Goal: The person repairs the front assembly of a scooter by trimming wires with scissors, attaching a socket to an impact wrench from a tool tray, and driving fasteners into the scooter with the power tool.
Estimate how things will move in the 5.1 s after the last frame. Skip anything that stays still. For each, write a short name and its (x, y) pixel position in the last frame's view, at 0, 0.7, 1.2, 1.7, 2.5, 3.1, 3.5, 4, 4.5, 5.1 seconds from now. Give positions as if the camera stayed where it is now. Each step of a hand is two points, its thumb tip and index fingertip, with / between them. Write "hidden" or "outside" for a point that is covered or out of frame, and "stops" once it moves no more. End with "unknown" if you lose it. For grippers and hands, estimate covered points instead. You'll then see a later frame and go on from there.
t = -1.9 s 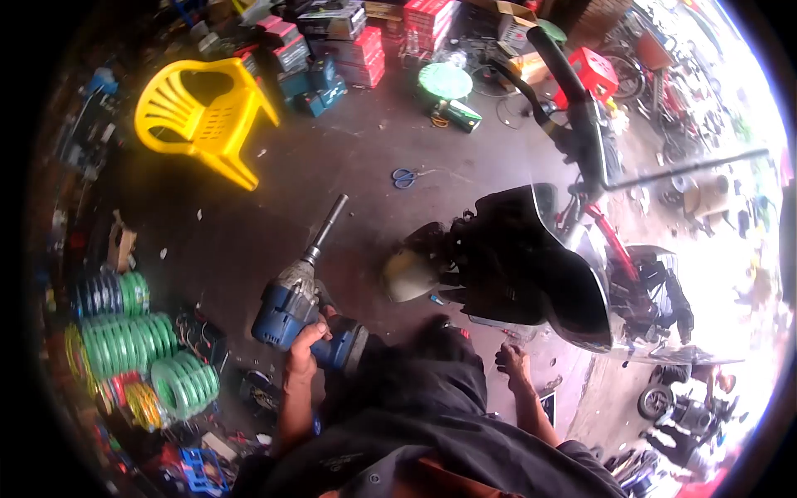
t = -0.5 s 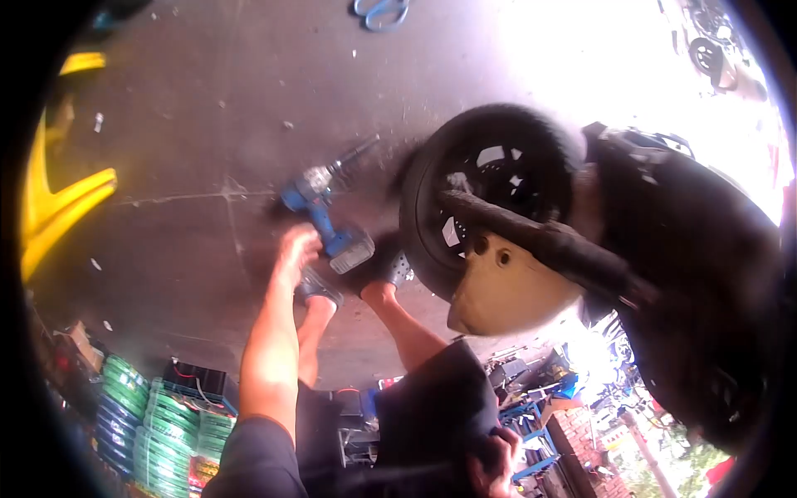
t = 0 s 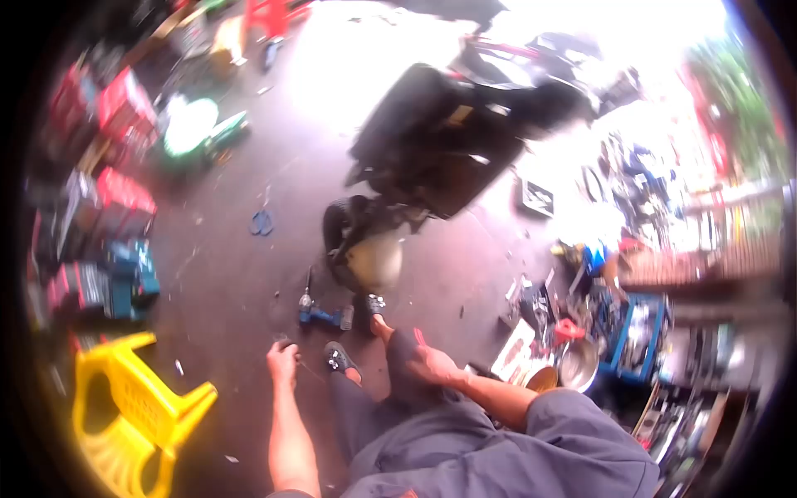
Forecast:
left hand: (294, 348)/(292, 341) (349, 396)/(348, 391) (411, 421)/(405, 414) (485, 385)/(478, 376) (490, 383)/(483, 375) (482, 443)/(480, 439) (457, 446)/(458, 445) (462, 447)/(463, 445) stops
right hand: (411, 367)/(418, 361) outside outside outside outside (452, 472)/(448, 472) (445, 446)/(445, 448) (450, 430)/(454, 434) (440, 427)/(445, 429) (442, 427)/(443, 431)

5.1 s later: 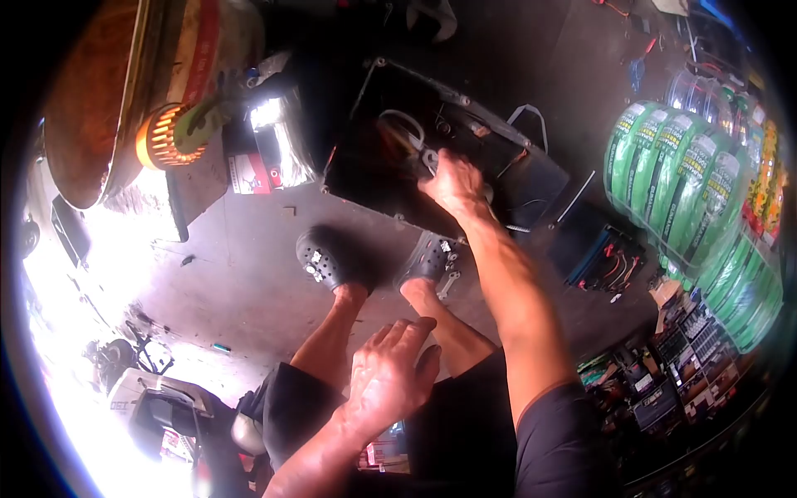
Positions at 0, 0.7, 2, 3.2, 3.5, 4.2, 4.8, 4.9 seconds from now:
curved-jaw locking pliers: (421, 152) (508, 157) hidden hidden hidden hidden hidden hidden
left hand: (432, 350)/(431, 326) (439, 351)/(437, 325) (422, 352)/(419, 329) outside outside (107, 456)/(107, 447) (78, 375)/(76, 369) (78, 372)/(76, 365)
right hand: (426, 181)/(446, 152) (513, 185)/(537, 167) (457, 167)/(482, 126) outside unknown

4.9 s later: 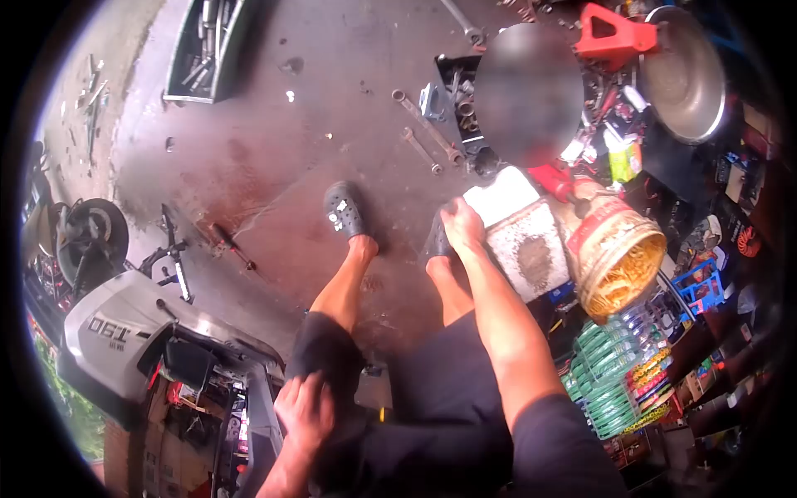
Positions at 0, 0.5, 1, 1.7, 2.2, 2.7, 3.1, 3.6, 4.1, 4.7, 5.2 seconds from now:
blue cordless impact wrench: (373, 375) (373, 375) (373, 375) (373, 375) (373, 375) (373, 375) (373, 375) (368, 369) (370, 461) outside outside
silver open-end wrench: (421, 149) (418, 153) (387, 271) (397, 496) outside (456, 473) (425, 469) (417, 451) (383, 467) outside outside
left hand: (323, 387)/(319, 376) (296, 369)/(293, 355) (307, 329)/(288, 296) outside outside (461, 479)/(460, 475) (431, 474)/(428, 474) (423, 452)/(419, 450) (386, 470)/(386, 468) outside outside
right hand: (447, 213)/(455, 204) (427, 174)/(438, 166) (433, 248)/(428, 247) outside/(400, 472) outside (435, 465)/(431, 459) (397, 437)/(391, 431) (377, 371)/(364, 367) (379, 468)/(372, 460) outside outside

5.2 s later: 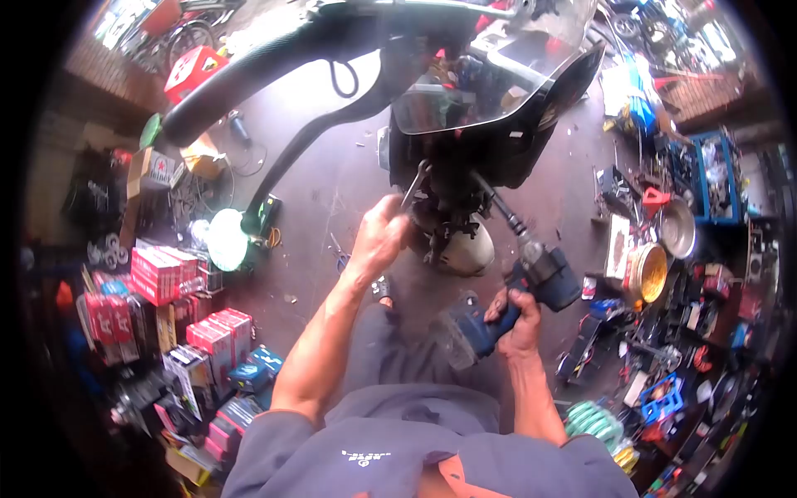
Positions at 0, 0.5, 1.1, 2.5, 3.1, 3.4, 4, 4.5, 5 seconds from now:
blue cordless impact wrench: (533, 284) (515, 238) (530, 275) (415, 422) (324, 476) (318, 460) (323, 441) (318, 443) (307, 435)
silver open-end wrench: (412, 189) (410, 205) (408, 225) hidden hidden hidden hidden hidden hidden
left hand: (405, 214)/(407, 199) (431, 146)/(433, 132) (423, 250)/(421, 246) (468, 442)/(442, 406) (369, 484)/(352, 437) (362, 451)/(348, 414) (363, 435)/(346, 409) (363, 447)/(349, 407) (350, 437)/(341, 403)
right hand: (515, 292)/(503, 301) (493, 240)/(483, 249) (499, 284)/(490, 279) (516, 399)/(493, 381) (460, 368)/(410, 400) (411, 386)/(383, 411) (446, 339)/(417, 375) (424, 334)/(402, 366) (390, 331)/(380, 358)

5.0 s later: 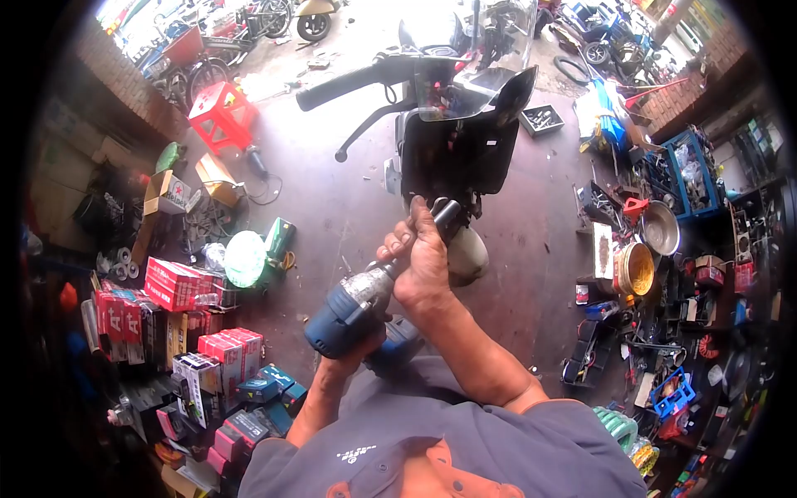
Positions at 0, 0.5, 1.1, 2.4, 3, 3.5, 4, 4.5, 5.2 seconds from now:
blue cordless impact wrench: (352, 314) (357, 306) (424, 278) (563, 242) (535, 208) (523, 190) (518, 187) (524, 166) (522, 173)
silver open-end wrench: hidden hidden (411, 243) hidden hidden hidden hidden hidden (437, 160)
left hand: (383, 334)/(377, 305) (386, 331)/(376, 291) (448, 294)/(435, 272) (478, 143)/(466, 131) (470, 153)/(470, 141) (469, 156)/(465, 145) (471, 159)/(466, 148) (470, 157)/(469, 149) (438, 170)/(435, 160)
right hand: (421, 198)/(414, 223) (463, 211)/(420, 210) (453, 276)/(445, 256) (551, 260)/(541, 248) (523, 222)/(513, 215) (511, 203)/(501, 197) (510, 196)/(495, 196) (529, 166)/(513, 173) (522, 171)/(516, 178)

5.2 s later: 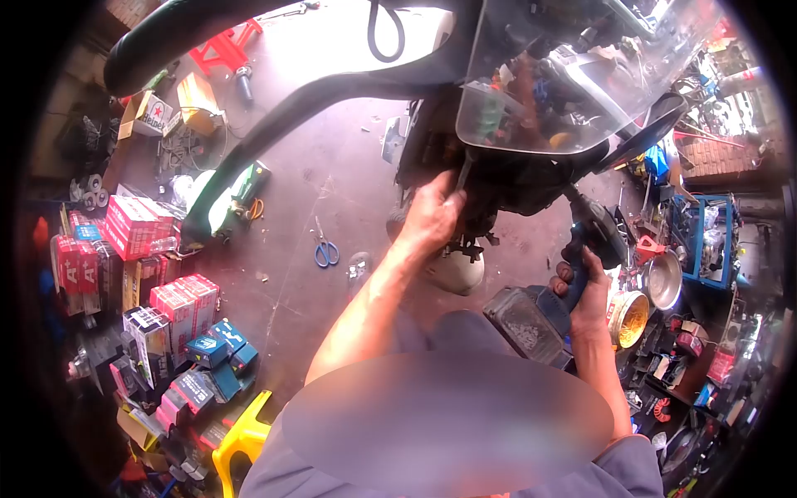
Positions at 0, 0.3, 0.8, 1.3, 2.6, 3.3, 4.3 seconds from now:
silver open-end wrench: (463, 174) (467, 157) hidden hidden hidden (468, 152) (466, 149)
left hand: (460, 194)/(460, 173) (457, 174)/(456, 169) (468, 163)/(467, 163) (462, 159)/(463, 160) (468, 154)/(466, 149) (462, 162)/(468, 150) (459, 160)/(463, 149)

